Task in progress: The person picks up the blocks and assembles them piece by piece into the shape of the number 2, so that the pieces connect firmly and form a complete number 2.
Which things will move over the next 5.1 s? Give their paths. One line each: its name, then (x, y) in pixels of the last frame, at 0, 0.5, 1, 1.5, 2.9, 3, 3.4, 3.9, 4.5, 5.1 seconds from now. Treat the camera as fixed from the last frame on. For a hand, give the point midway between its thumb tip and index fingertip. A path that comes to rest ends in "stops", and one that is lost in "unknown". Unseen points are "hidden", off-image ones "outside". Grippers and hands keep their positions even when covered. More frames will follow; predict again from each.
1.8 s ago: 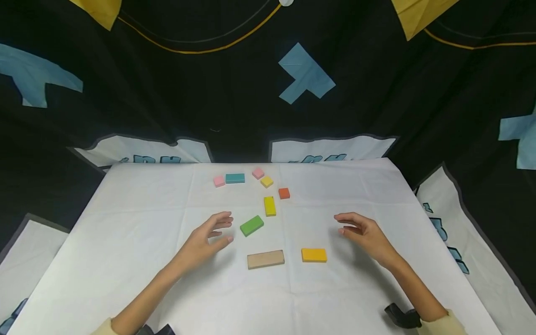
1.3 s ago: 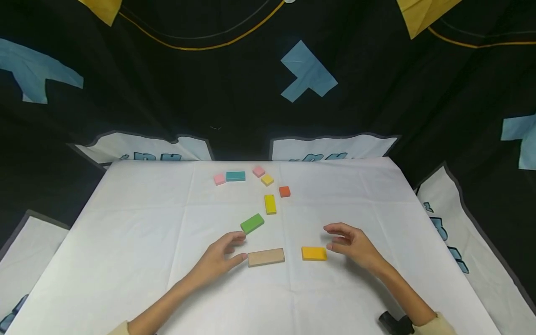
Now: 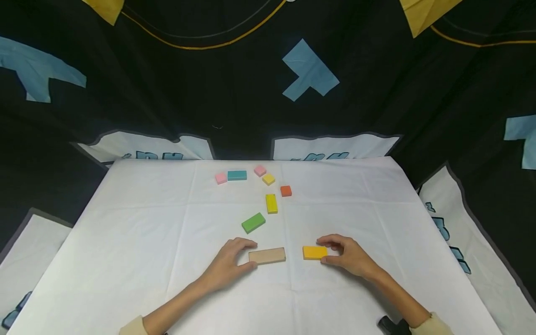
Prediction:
long natural wood block: (267, 256) (267, 256) (268, 256) (268, 255) (269, 245) stops
orange-yellow rectangular block: (315, 252) (316, 253) (315, 253) (316, 252) (316, 252) (316, 252) (316, 252) (316, 251) (312, 249) (307, 244)
left hand: (251, 253) (254, 256) (256, 256) (256, 255) (257, 243) stops

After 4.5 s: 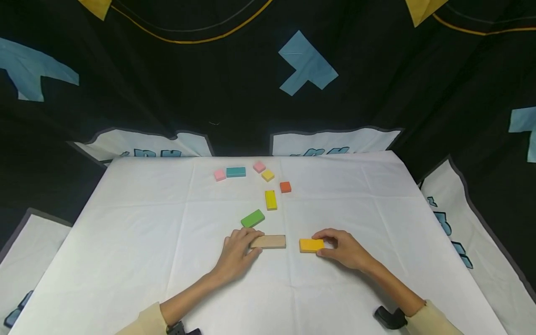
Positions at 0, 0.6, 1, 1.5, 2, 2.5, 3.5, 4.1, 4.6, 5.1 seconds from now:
orange-yellow rectangular block: (312, 246) (306, 241) (305, 240) (300, 240) (299, 239) stops
right hand: (308, 245) (302, 241) (300, 240) (296, 240) (294, 240) (293, 240) (281, 240) stops

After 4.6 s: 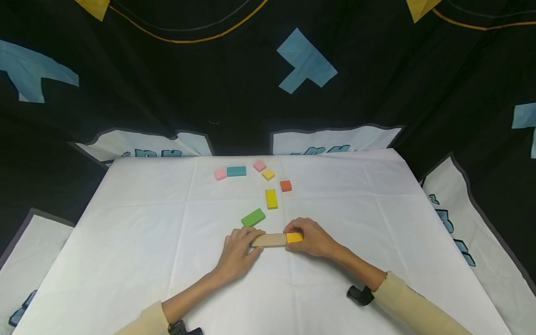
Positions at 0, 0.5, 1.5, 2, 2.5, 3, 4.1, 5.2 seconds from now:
green rectangular block: (254, 218) (254, 218) (254, 218) (254, 218) (253, 219) (254, 220) (256, 220) (264, 222)
left hand: (258, 239) (257, 237) (241, 218) (246, 218) (249, 218) (248, 218) (251, 219) (258, 221)

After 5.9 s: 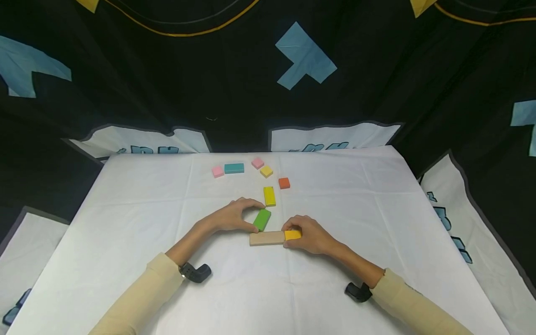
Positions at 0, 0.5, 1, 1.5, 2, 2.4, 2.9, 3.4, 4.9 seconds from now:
left hand: (256, 219) (256, 219) (256, 219) (257, 218) (257, 218) (258, 218) (258, 218) (258, 217) (259, 230)

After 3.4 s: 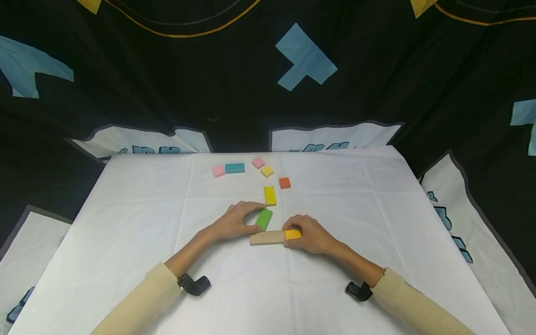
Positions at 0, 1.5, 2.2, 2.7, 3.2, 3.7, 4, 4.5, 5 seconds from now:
left hand: (259, 217) (259, 230) (259, 230) unknown
right hand: (277, 238) (277, 238) (276, 221) (272, 206) (267, 197) stops

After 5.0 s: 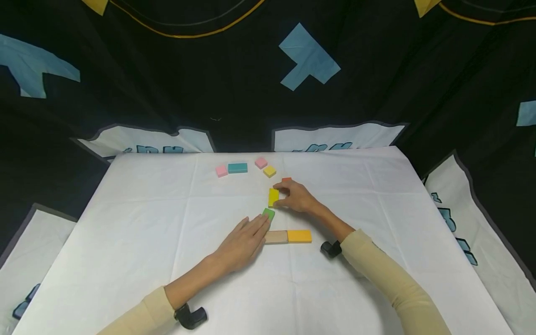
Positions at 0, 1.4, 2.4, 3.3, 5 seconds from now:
right hand: (268, 196) (266, 198) (267, 199) (267, 199) (281, 181)

